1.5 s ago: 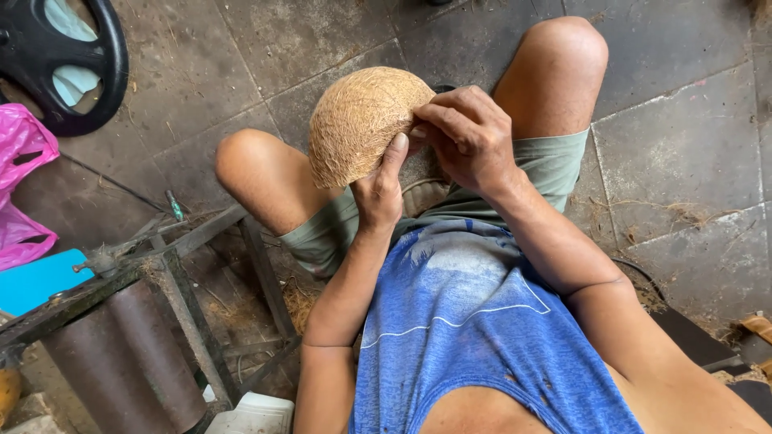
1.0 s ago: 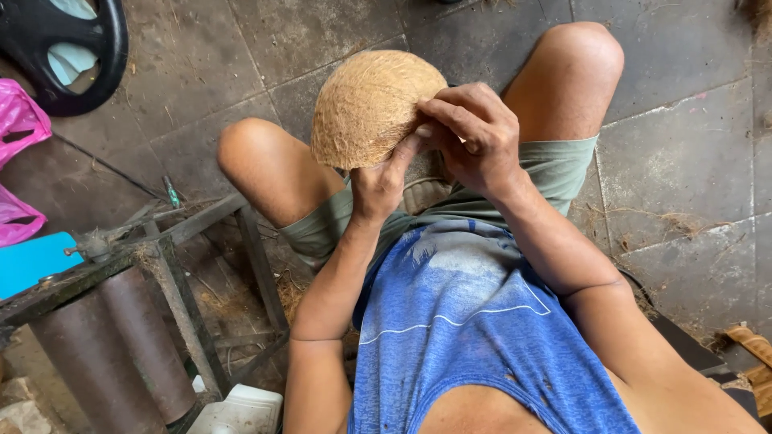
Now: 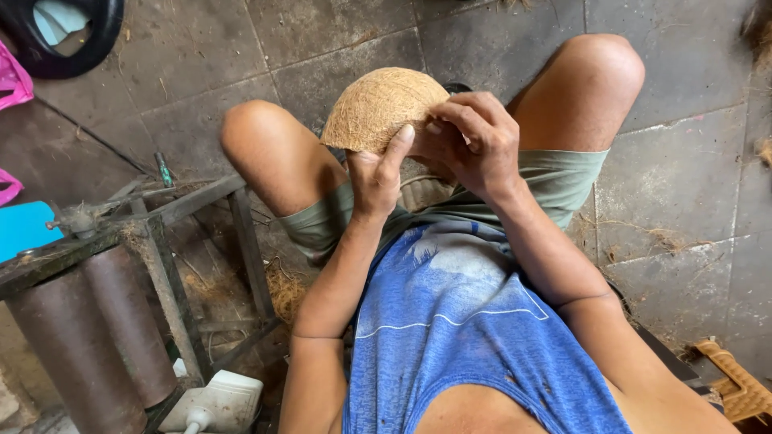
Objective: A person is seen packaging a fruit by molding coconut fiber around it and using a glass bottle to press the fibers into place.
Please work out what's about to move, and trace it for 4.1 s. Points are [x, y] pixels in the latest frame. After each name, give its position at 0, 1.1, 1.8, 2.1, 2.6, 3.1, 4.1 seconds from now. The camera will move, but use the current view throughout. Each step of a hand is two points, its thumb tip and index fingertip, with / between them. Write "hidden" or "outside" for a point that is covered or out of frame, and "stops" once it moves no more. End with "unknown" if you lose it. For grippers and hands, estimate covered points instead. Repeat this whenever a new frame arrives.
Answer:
coconut fiber cap: [384, 108] [397, 101] [348, 109] [382, 85] [405, 74] [400, 40] [549, 19]
left hand: [418, 119]/[404, 107] [422, 139]/[414, 156] [276, 102]/[288, 84] [304, 76]/[309, 67] [334, 48]/[330, 32] [378, 71]/[363, 51] [600, 115]/[590, 74]
right hand: [434, 118]/[431, 114] [413, 120]/[420, 99] [442, 75]/[431, 49] [438, 82]/[434, 37] [465, 53]/[458, 27] [468, 59]/outside outside

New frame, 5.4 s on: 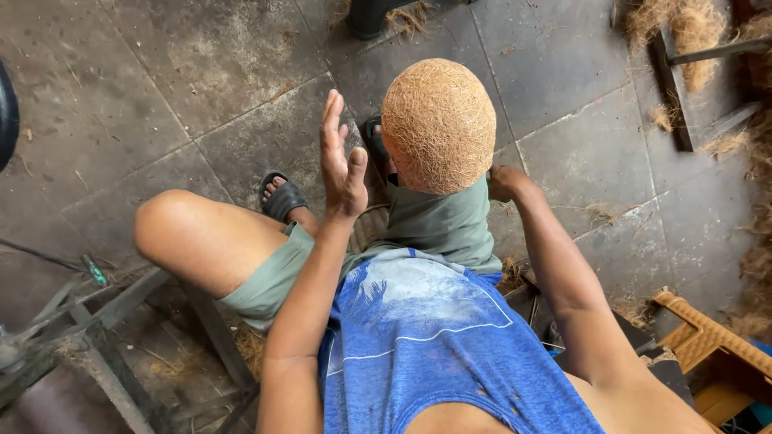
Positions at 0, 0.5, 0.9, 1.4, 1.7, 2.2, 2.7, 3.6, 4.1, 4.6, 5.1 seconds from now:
coconut fiber cap: [438, 125] [438, 125] [438, 125] [438, 125] [438, 125] [438, 125] [438, 125] [438, 125] [434, 144] [481, 135] [481, 135]
green glass bottle: hidden [523, 135] [475, 43] [479, 84] [465, 135] [464, 57] [472, 126] [449, 96] [454, 119] [466, 120] [481, 122]
left hand: [361, 154]/[336, 97] [342, 139]/[326, 79] unknown
right hand: [484, 188]/[489, 180] [531, 144]/[532, 141] [528, 59]/[502, 4] [507, 112]/[500, 47] [512, 133]/[514, 118] [503, 38]/[518, 61] [506, 144]/[518, 102] [489, 148]/[501, 126] [496, 159]/[494, 134] [498, 134]/[497, 122] [495, 159]/[533, 104]

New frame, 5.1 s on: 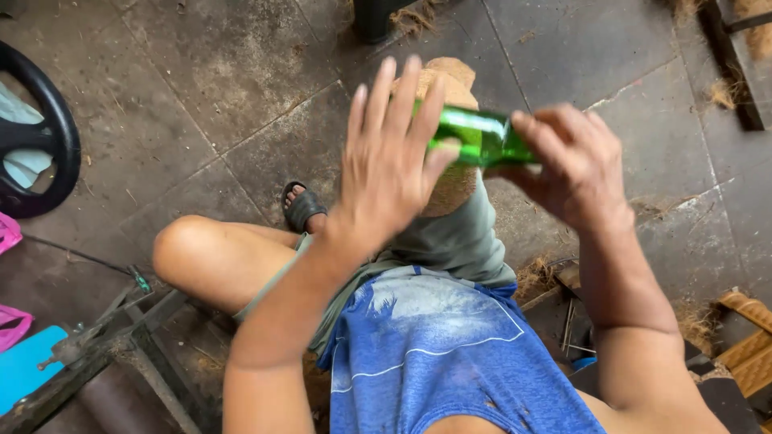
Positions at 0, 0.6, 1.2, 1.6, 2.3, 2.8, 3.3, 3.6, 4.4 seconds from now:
coconut fiber cap: [440, 139] [440, 139] [440, 139] [440, 139] [439, 159] [444, 160] [421, 184] stops
green glass bottle: [464, 135] [480, 81] [481, 77] [473, 171] [495, 60] [502, 61] [484, 176] [472, 106] [466, 94]
left hand: [457, 145]/[441, 79] [492, 31]/[445, 71] [499, 22]/[438, 65] [476, 245]/[460, 188] [410, 184]/[372, 130] [456, 174]/[401, 125] [476, 244]/[453, 162] [443, 62]/[424, 128] [453, 48]/[421, 109]
right hand: [484, 171]/[516, 114] [520, 88]/[537, 84] [527, 65]/[564, 108] [512, 189]/[532, 159] [496, 130]/[493, 87] [504, 130]/[511, 112] [554, 202]/[552, 146] [532, 71]/[556, 82] [527, 41]/[539, 69]

